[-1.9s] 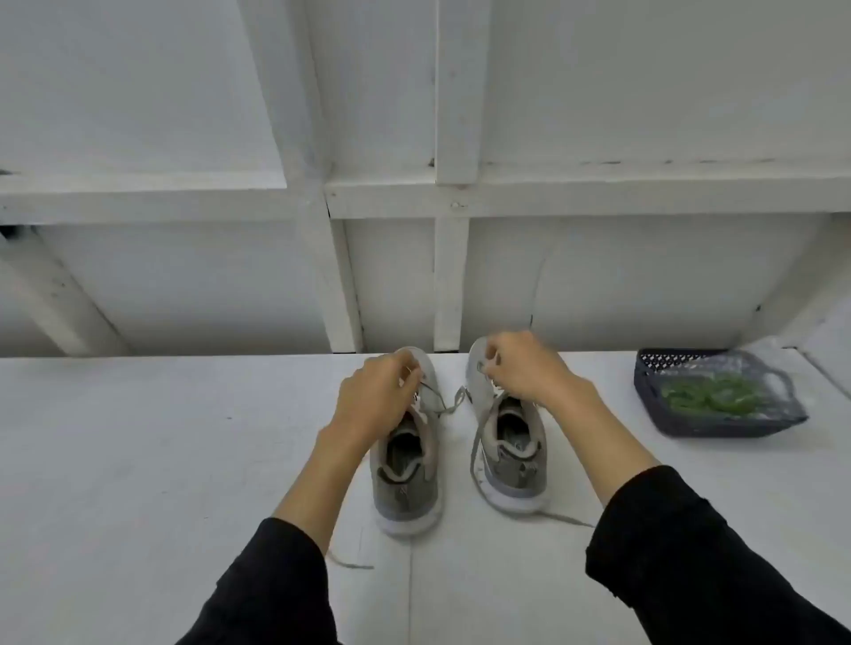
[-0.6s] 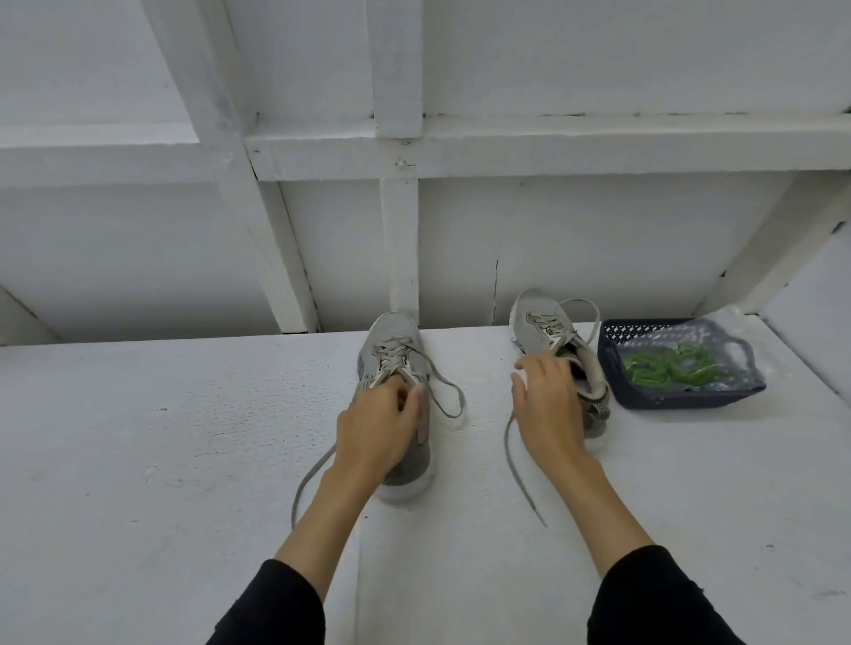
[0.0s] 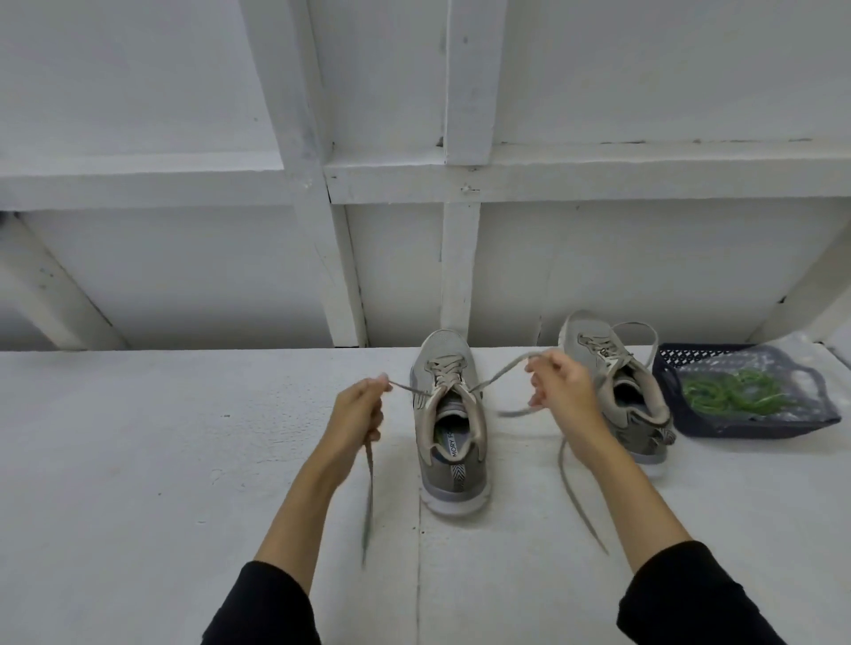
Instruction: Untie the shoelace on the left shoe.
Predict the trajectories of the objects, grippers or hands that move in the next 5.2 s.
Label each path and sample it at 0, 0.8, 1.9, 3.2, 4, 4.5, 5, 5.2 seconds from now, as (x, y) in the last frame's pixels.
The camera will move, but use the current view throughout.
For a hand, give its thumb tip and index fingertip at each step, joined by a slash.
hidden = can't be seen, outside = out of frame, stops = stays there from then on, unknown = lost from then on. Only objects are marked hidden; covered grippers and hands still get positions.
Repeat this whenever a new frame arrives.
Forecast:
grey shoelace: (455, 382) (450, 386) (449, 389) (432, 382) (463, 385) (461, 388) (450, 382) (460, 384)
left hand: (385, 375)/(394, 392) (444, 393)/(442, 391) (423, 396)/(425, 396) (424, 395)/(397, 367) (434, 410)/(432, 387) (450, 393)/(451, 384) (402, 380)/(402, 372) (445, 387)/(459, 378)
right hand: (532, 360)/(528, 374) (462, 398)/(461, 392) (485, 394)/(481, 399) (448, 384)/(431, 374) (515, 377)/(508, 384) (465, 401)/(470, 409) (479, 406)/(477, 418) (481, 406)/(477, 419)

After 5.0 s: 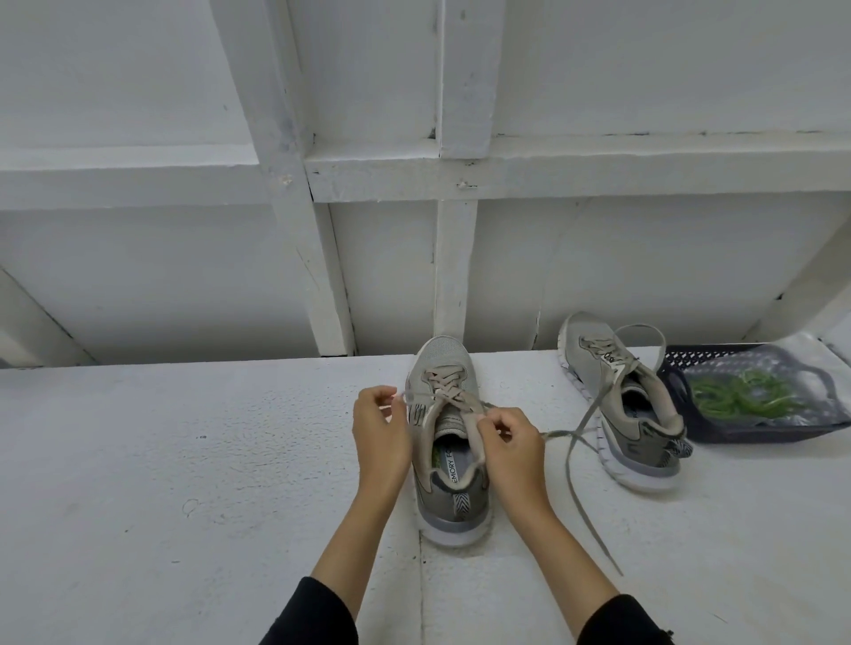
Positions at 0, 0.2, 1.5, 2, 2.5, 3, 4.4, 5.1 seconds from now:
left hand: (397, 395)/(396, 386) (445, 402)/(459, 391) (376, 409)/(371, 416) (442, 394)/(439, 387) (415, 398)/(419, 394) (420, 415)/(415, 378) (413, 420)/(415, 413) (414, 416)/(412, 399)
right hand: (480, 420)/(479, 433) (483, 420)/(479, 434) (472, 417)/(481, 415) (457, 392)/(459, 390) (472, 393)/(468, 393) (452, 401)/(443, 382) (471, 364)/(464, 376) (532, 376)/(521, 388)

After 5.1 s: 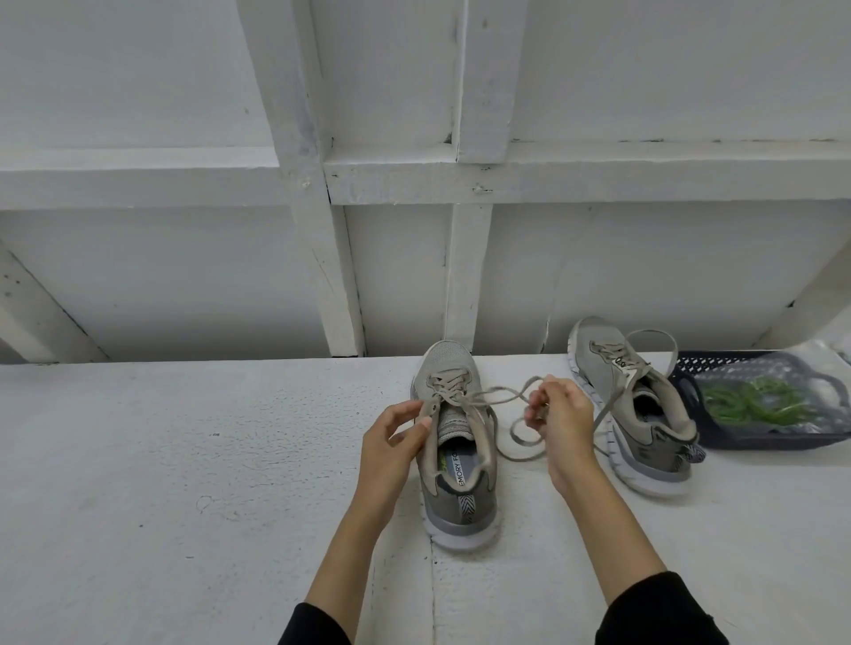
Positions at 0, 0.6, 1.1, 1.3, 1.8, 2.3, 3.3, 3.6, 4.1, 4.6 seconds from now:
grey shoelace: (476, 398) (460, 395) (473, 394) (454, 391) (473, 390) (468, 397) (447, 398) (450, 395) stops
left hand: (426, 417)/(425, 400) (447, 406)/(448, 391) (472, 397)/(464, 397) (421, 384)/(422, 391) (464, 399)/(469, 375) (461, 378)/(462, 403) (399, 352)/(405, 363) (434, 406)/(422, 420) (414, 389)/(407, 386) (446, 398)/(443, 396)
right hand: (544, 379)/(534, 391) (467, 408)/(465, 401) (490, 409)/(492, 411) (490, 410)/(491, 416) (485, 406)/(490, 415) (489, 410)/(490, 414) (490, 410)/(490, 414) (489, 411)/(490, 416) (471, 400)/(476, 402) (466, 391)/(467, 392)

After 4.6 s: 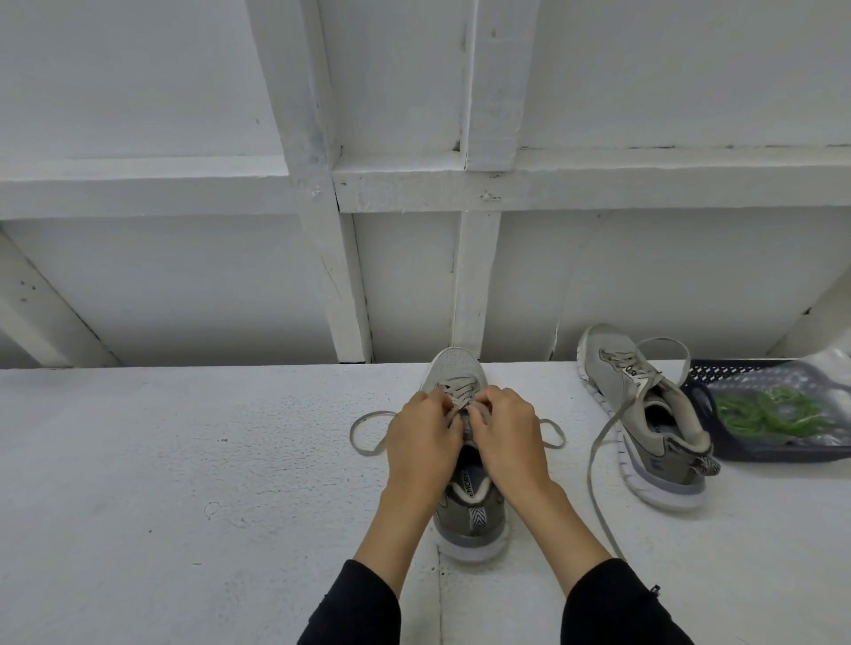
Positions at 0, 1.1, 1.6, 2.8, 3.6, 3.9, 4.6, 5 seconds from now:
grey shoelace: (461, 402) (445, 407) (465, 403) (455, 400) (483, 414) (465, 402) (473, 400) (457, 402)
left hand: (454, 406)/(451, 404) (430, 421)/(434, 419) (433, 420)/(431, 406) (428, 421)/(428, 407) (450, 410)/(458, 407) (458, 416)/(458, 403) (468, 419)/(473, 409) (420, 405)/(425, 406)
right hand: (474, 399)/(475, 400) (452, 400)/(436, 394) (509, 397)/(507, 394) (443, 416)/(455, 418) (521, 424)/(513, 432) (480, 411)/(485, 412) (501, 416)/(494, 430) (503, 416)/(495, 433)

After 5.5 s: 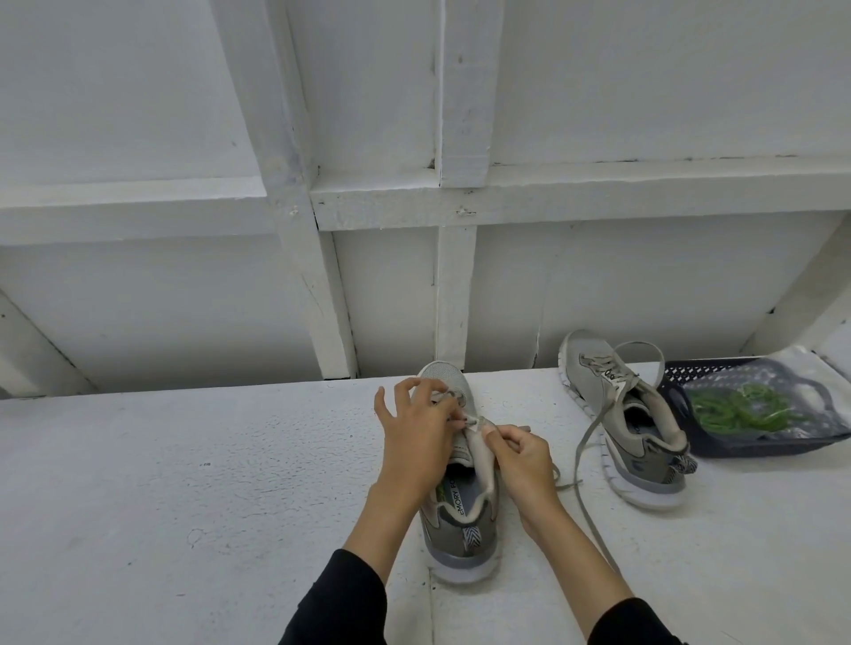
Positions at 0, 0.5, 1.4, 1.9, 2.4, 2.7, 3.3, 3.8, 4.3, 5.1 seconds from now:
grey shoelace: (460, 412) (457, 412) (439, 415) (444, 413) (443, 412) (444, 412) (441, 407) (434, 409) (445, 411) (468, 411)
left hand: (455, 411)/(460, 410) (462, 397)/(462, 400) (382, 389)/(392, 401) (442, 415)/(432, 417) (410, 414)/(409, 424) (418, 418)/(420, 425) (417, 426)/(424, 421) (417, 431)/(429, 425) (411, 433)/(422, 421) (415, 424)/(421, 417)
right hand: (485, 426)/(476, 433) (485, 427)/(475, 440) (485, 426)/(478, 437) (473, 421)/(473, 429) (483, 409)/(484, 418) (468, 404)/(476, 409) (458, 386)/(451, 388) (444, 400)/(427, 386) (471, 367)/(470, 384) (534, 360)/(523, 378)

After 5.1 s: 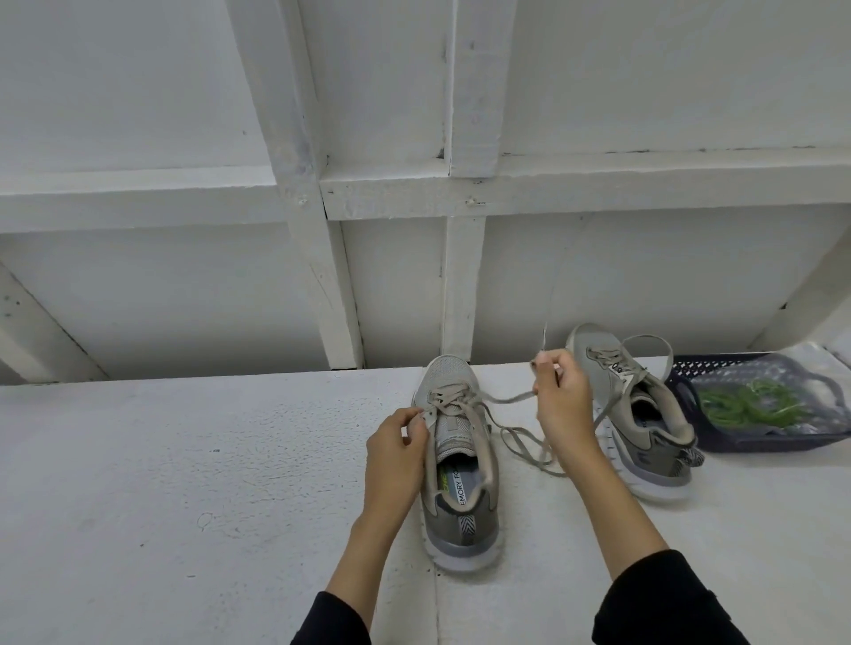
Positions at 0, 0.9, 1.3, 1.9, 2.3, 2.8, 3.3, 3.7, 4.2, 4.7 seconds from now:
grey shoelace: (475, 402) (463, 402) (460, 398) (465, 400) (456, 400) (465, 397) (464, 397) (460, 395) (444, 399) (451, 400)
left hand: (421, 414)/(427, 407) (458, 403)/(463, 391) (450, 388)/(457, 396) (467, 400)/(461, 403) (427, 352)/(438, 371) (473, 383)/(477, 395) (469, 393)/(459, 393) (458, 388)/(468, 402) (390, 396)/(390, 409) (451, 399)/(442, 404)
right hand: (541, 352)/(530, 369) (486, 412)/(488, 439) (489, 415)/(485, 436) (490, 415)/(484, 432) (490, 415)/(485, 436) (491, 416)/(494, 441) (491, 415)/(488, 440) (490, 413)/(489, 437) (490, 414)/(488, 438) (474, 405)/(471, 408)

